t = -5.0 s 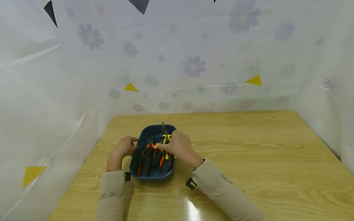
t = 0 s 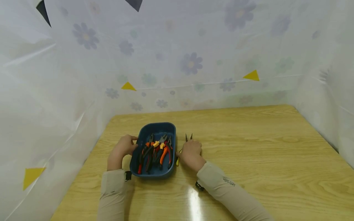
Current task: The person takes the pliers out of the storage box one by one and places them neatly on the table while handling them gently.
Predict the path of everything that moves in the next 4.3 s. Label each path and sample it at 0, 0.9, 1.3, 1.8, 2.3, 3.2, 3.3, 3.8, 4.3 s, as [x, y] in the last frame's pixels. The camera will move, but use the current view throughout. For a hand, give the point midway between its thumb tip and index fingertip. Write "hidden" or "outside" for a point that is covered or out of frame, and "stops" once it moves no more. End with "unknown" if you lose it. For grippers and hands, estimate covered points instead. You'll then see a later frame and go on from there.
right hand: [185, 151] [186, 151] [186, 151] [186, 148] [183, 142] [163, 145] [161, 146] [153, 144] [151, 148]

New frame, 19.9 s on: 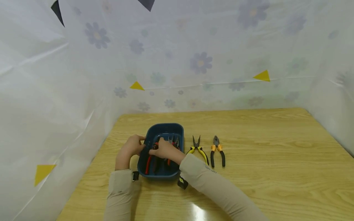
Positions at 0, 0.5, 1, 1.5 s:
black and red-orange long-nose pliers: [158, 145] [159, 142] [157, 140] [165, 135]
right hand: [157, 144] [157, 150] [156, 153] [165, 143]

